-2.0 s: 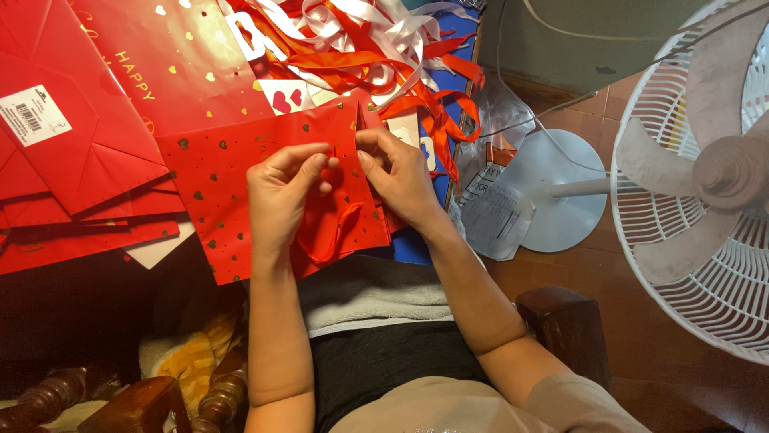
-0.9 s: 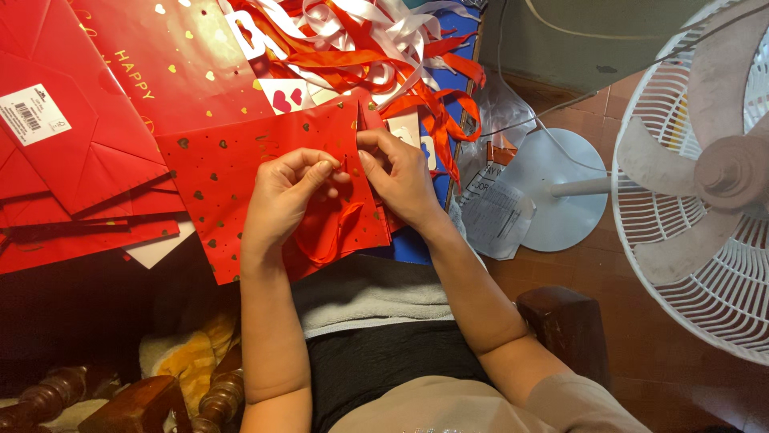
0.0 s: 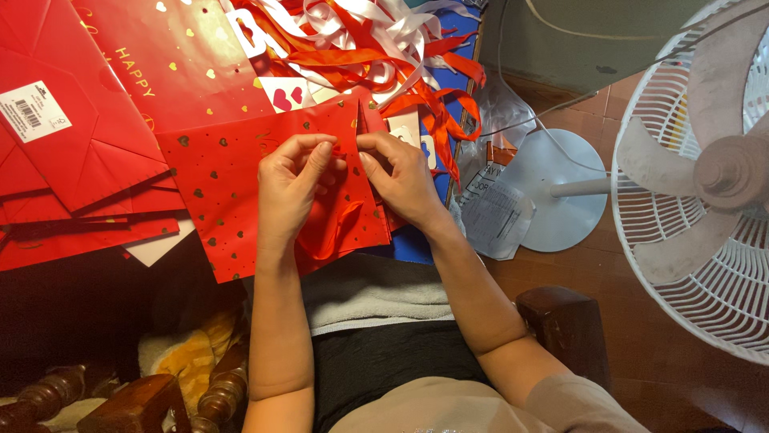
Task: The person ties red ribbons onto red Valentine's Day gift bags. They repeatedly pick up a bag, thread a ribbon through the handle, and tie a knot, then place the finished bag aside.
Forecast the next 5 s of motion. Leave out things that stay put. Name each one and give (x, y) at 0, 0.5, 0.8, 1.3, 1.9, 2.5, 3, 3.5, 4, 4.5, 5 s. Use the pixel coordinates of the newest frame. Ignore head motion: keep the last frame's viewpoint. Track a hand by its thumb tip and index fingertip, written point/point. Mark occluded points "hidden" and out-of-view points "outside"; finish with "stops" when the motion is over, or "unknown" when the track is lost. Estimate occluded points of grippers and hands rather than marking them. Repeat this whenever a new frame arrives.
red Valentine's gift bag with gold hearts: (272, 186) (269, 188) (271, 189) (270, 192) (276, 188) (286, 191) (287, 197) (273, 235) (247, 249) (303, 260) (299, 205)
red satin ribbon: (324, 239) (323, 239) (324, 241) (316, 216) (317, 174) (335, 174) (425, 128) (343, 175) (354, 167) (368, 157) hidden
left hand: (326, 145)/(333, 142) (339, 150)/(336, 151) (340, 149)/(327, 144) (325, 149)/(320, 135) (283, 148)/(287, 136) (311, 149)/(314, 133) (396, 179)/(356, 132) (341, 195)/(318, 153) (339, 218)/(319, 188) (359, 182)/(337, 143) (359, 177)/(336, 135)
right hand: (361, 156)/(353, 143) (361, 157)/(354, 143) (361, 159)/(357, 144) (370, 147)/(367, 120) (407, 122)/(399, 112) (447, 121)/(444, 119) (510, 130)/(513, 116) (368, 181)/(350, 129) (334, 194)/(326, 201) (395, 169)/(390, 139) (314, 180)/(311, 137)

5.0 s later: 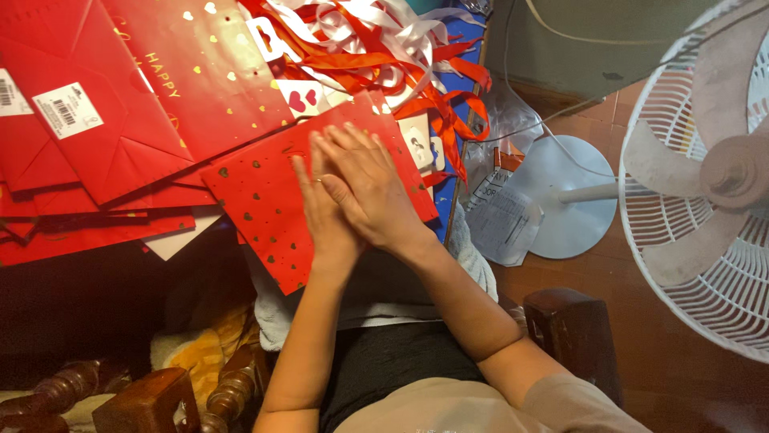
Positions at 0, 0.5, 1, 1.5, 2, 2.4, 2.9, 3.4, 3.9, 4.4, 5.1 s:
red Valentine's gift bag with gold hearts: (315, 190) (314, 195) (310, 201) (352, 237) stops
red gift bag with white hang tabs: (154, 87) (154, 87) (150, 84) (238, 162) (262, 172) (260, 172) (267, 169) (274, 170) (279, 166) stops
red satin ribbon: hidden hidden hidden hidden hidden (335, 62) (422, 105) (433, 115) (435, 115) (337, 158) (321, 157)
left hand: (368, 179)/(347, 138) (270, 144)/(261, 115) (273, 134)/(244, 80) (334, 186)/(326, 170) (367, 160)/(333, 143) (361, 160)/(342, 143) (357, 161)/(356, 156) (353, 169)/(357, 157) (364, 176)/(362, 164) (309, 151)/(311, 143) (321, 155)/(318, 156)
right hand: (326, 180)/(324, 139) (335, 190)/(332, 154) (348, 195)/(342, 163) (359, 180)/(357, 138) (381, 156)/(357, 151) (341, 64)/(333, 48) (391, 111)/(383, 98) (379, 172)/(380, 163) stops

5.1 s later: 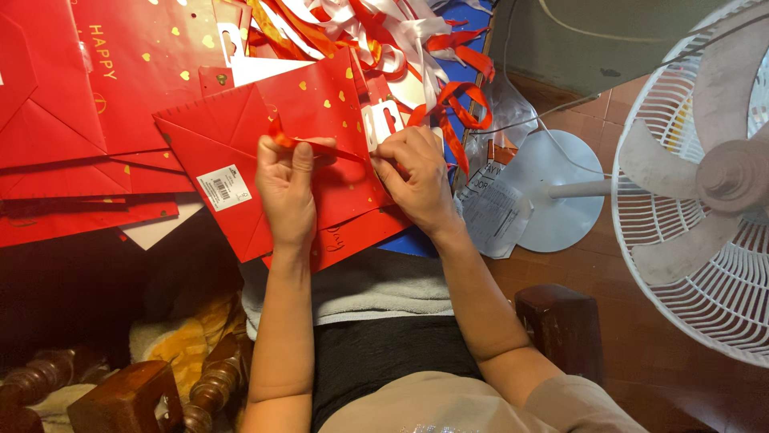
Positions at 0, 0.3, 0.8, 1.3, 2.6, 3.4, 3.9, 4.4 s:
red satin ribbon: (315, 144) (318, 149) (298, 187) (226, 243) (337, 177) (338, 167) (335, 133) (284, 125)
left hand: (315, 143)/(312, 144) (345, 156)/(345, 155) (246, 175)/(265, 168) (92, 278)/(113, 257) (327, 117)/(321, 118) (343, 115)/(339, 110) (346, 135)/(335, 107) (222, 127)/(226, 98)
right hand: (374, 161)/(379, 157) (375, 162)/(380, 158) (378, 167)/(381, 156) (378, 165)/(374, 146) (378, 170)/(377, 116) (364, 118)/(359, 86) (359, 126)/(359, 107) (366, 121)/(369, 107)

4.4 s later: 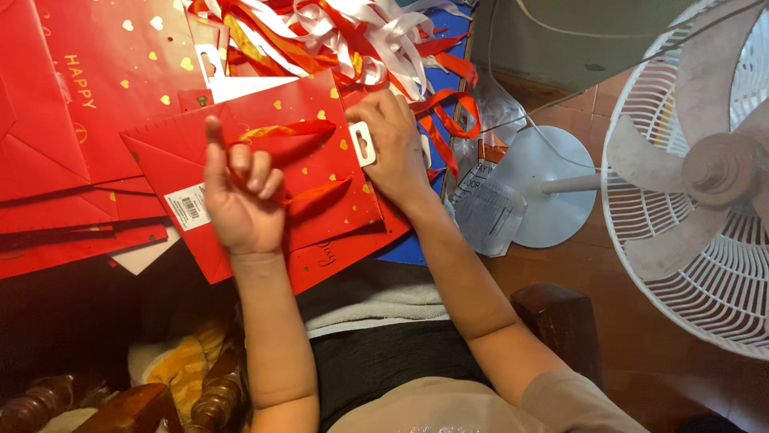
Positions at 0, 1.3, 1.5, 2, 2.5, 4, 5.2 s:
red gift bag with white hang tabs: (252, 173) (255, 174) (254, 173) (258, 174) (258, 174) (243, 171) (226, 205)
red satin ribbon: (270, 138) (328, 162) (326, 158) (327, 154) (324, 151) (353, 152) (356, 181)
left hand: (208, 144)/(211, 115) (335, 148)/(328, 131) (333, 147)/(327, 130) (331, 147)/(324, 128) (334, 151)/(323, 126) (333, 168)/(315, 127) (347, 322)/(334, 326)
right hand: (353, 130)/(355, 116) (398, 101)/(393, 97) (364, 117)/(364, 105) (363, 132)/(356, 109) (365, 126)/(363, 119) (388, 135)/(378, 127) (377, 182)/(369, 170)

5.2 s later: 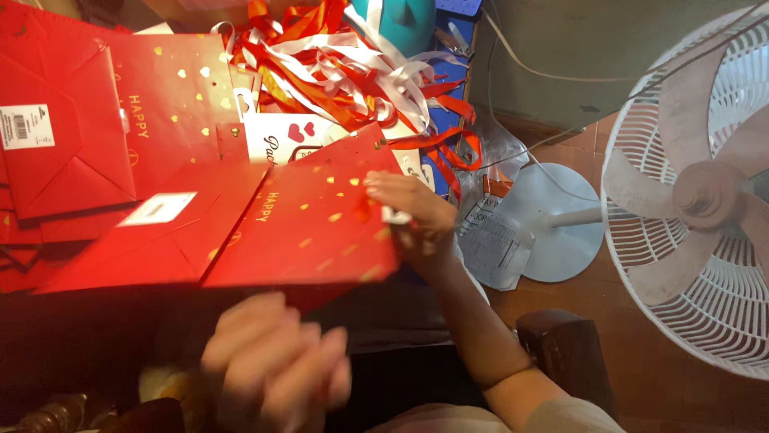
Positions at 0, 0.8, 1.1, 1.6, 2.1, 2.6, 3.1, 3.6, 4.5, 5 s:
red gift bag with white hang tabs: (246, 226) (263, 208) (261, 205) (260, 203) (260, 202) (261, 202) stops
red satin ribbon: (364, 207) (383, 200) (383, 200) (383, 200) hidden hidden hidden hidden hidden hidden
red satin ribbon: hidden hidden (375, 93) (355, 105) (409, 139) (400, 142) (337, 209) (334, 207) (281, 208) (281, 222)
left hand: (350, 329)/(338, 332) (365, 212)/(344, 176) (351, 198)/(338, 189) (340, 190)/(332, 195) (335, 196)/(333, 193) (340, 207)/(342, 193) (326, 212)/(319, 190) (344, 217)/(341, 201) (300, 210)/(305, 205) (298, 236)/(305, 226)
right hand: (384, 208)/(376, 197) (424, 143)/(423, 133) (373, 91)/(374, 84) (353, 100)/(356, 99) (358, 204)/(367, 198) (358, 204)/(361, 193) (354, 213)/(357, 201) (358, 214)/(358, 202) (356, 218)/(351, 200) (361, 218)/(359, 204)

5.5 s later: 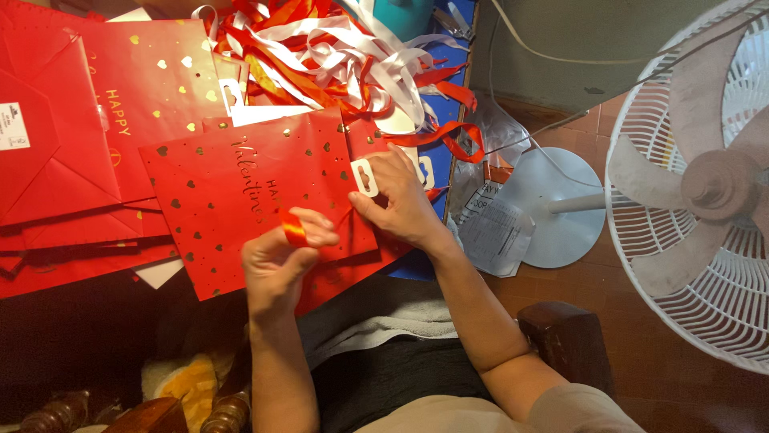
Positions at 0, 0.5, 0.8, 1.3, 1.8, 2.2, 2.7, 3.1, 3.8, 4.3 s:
red satin ribbon: (294, 232) (219, 305) (231, 297) (340, 214) (340, 212) (336, 222) (332, 227) (332, 225) (323, 230) (291, 225)
left hand: (312, 253)/(317, 242) (68, 389)/(92, 370) (74, 345)/(103, 330) (332, 165)/(330, 166) (331, 167)/(329, 171) (331, 159)/(331, 165) (332, 164)/(334, 166) (330, 166)/(334, 164) (322, 166)/(321, 150) (269, 176)/(275, 159)
right hand: (352, 198)/(359, 187) (359, 191)/(368, 182) (361, 188)/(364, 170) (363, 192)/(355, 150) (361, 196)/(347, 154) (363, 202)/(346, 167) (348, 171)/(351, 161) (350, 171)/(346, 154) (362, 164)/(351, 136) (350, 174)/(351, 161)

